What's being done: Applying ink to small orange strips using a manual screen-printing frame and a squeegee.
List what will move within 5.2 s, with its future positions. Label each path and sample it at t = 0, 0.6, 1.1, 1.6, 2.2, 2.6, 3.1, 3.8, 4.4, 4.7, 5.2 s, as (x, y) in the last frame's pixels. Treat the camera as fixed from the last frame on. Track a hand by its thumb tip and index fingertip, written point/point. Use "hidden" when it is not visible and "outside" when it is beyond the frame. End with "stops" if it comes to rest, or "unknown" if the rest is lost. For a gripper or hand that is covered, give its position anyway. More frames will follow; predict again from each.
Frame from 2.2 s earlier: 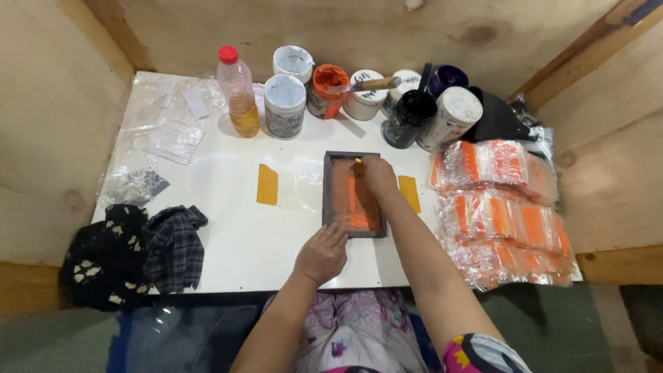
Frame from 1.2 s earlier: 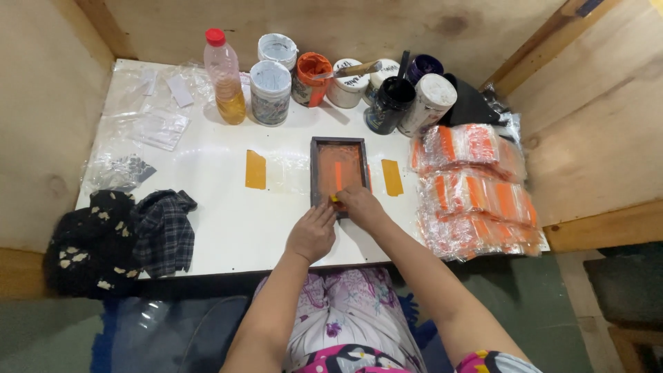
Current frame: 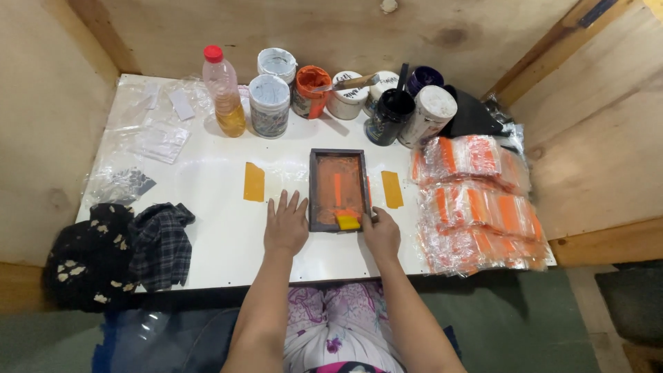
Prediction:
dark wooden screen-printing frame with orange mesh: (339, 190) (343, 190) (372, 176) (313, 187) stops
small yellow squeegee: (348, 222) (355, 222) (381, 212) (324, 221) (316, 222) (316, 222) (316, 222) (315, 222) (317, 212) (323, 201) (310, 192)
left hand: (303, 216)/(306, 200) (306, 217)/(309, 202) (305, 217)/(309, 201) (292, 218)/(284, 205) (286, 218)/(277, 207) (285, 218)/(276, 207) (288, 218)/(277, 209) (302, 226)/(285, 207) (309, 226)/(286, 206) stops
right hand: (364, 216)/(372, 210) (371, 216)/(372, 216) (393, 209)/(393, 209) (343, 213)/(345, 211) (335, 215)/(336, 216) (334, 214)/(337, 215) (335, 215)/(337, 216) (317, 233)/(318, 221) (322, 215)/(318, 212) (329, 203)/(326, 196) (323, 200)/(314, 197)

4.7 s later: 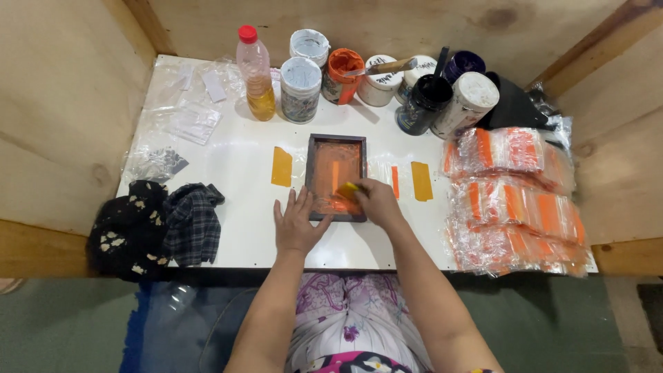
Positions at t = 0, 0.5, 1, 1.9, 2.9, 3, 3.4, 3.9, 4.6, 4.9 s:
small yellow squeegee: (348, 191) (335, 180) (336, 181) (334, 180) (338, 178) (335, 194) (334, 147) (329, 172) (330, 201) (341, 210)
left hand: (333, 216)/(312, 194) (336, 215)/(312, 194) (335, 216)/(312, 194) (335, 216)/(311, 194) (334, 215)/(311, 194) (335, 216)/(311, 194) (333, 216)/(310, 193) (333, 216)/(309, 193) (333, 216)/(310, 193) (322, 206)/(307, 188)
right hand: (354, 193)/(352, 186) (347, 190)/(339, 185) (342, 193)/(338, 184) (343, 195)/(339, 183) (349, 187)/(343, 180) (345, 197)/(338, 193) (344, 149)/(340, 151) (340, 176)/(334, 174) (342, 206)/(334, 199) (350, 212)/(346, 206)

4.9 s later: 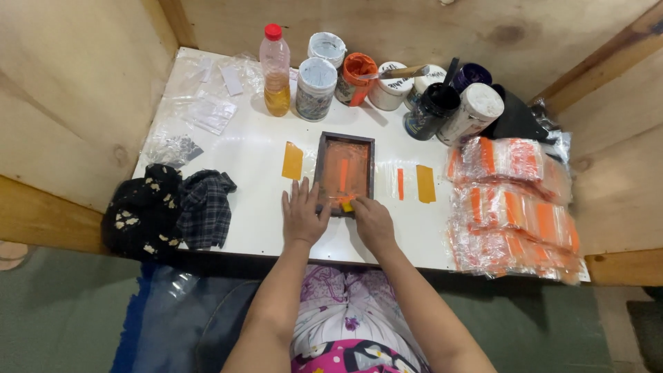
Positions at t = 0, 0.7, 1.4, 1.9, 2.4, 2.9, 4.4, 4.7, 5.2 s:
dark wooden screen-printing frame with orange mesh: (344, 174) (344, 174) (346, 175) (353, 173) (405, 169) (315, 165) stops
small yellow squeegee: (348, 206) (352, 208) (352, 208) (366, 210) (409, 205) (322, 200) stops
left hand: (331, 201)/(317, 183) (294, 182)/(292, 173) (309, 191)/(310, 180) (309, 191)/(311, 181) (309, 191)/(309, 177) (292, 192)/(283, 179) (283, 196)/(282, 181) (285, 196)/(282, 183) (297, 191)/(287, 177)
right hand: (357, 209)/(353, 203) (396, 195)/(394, 184) (368, 205)/(372, 202) (379, 203)/(379, 202) (423, 202)/(424, 202) (339, 194)/(341, 190) (335, 192)/(340, 188) (337, 194)/(340, 194) (317, 215)/(322, 197)

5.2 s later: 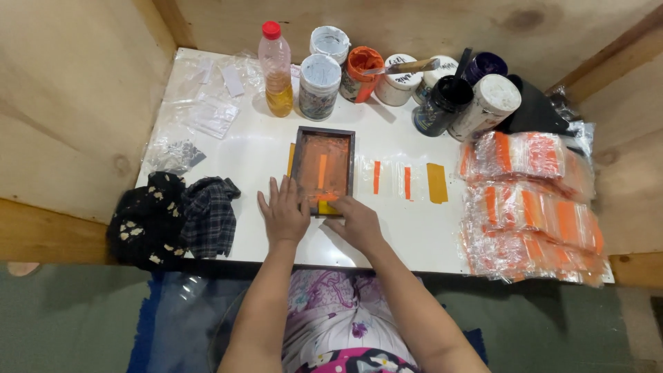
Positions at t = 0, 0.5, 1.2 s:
small yellow squeegee: (327, 207) (329, 190) (323, 164)
right hand: (326, 222)/(330, 203) (338, 192)/(338, 194) (331, 176)/(330, 171)

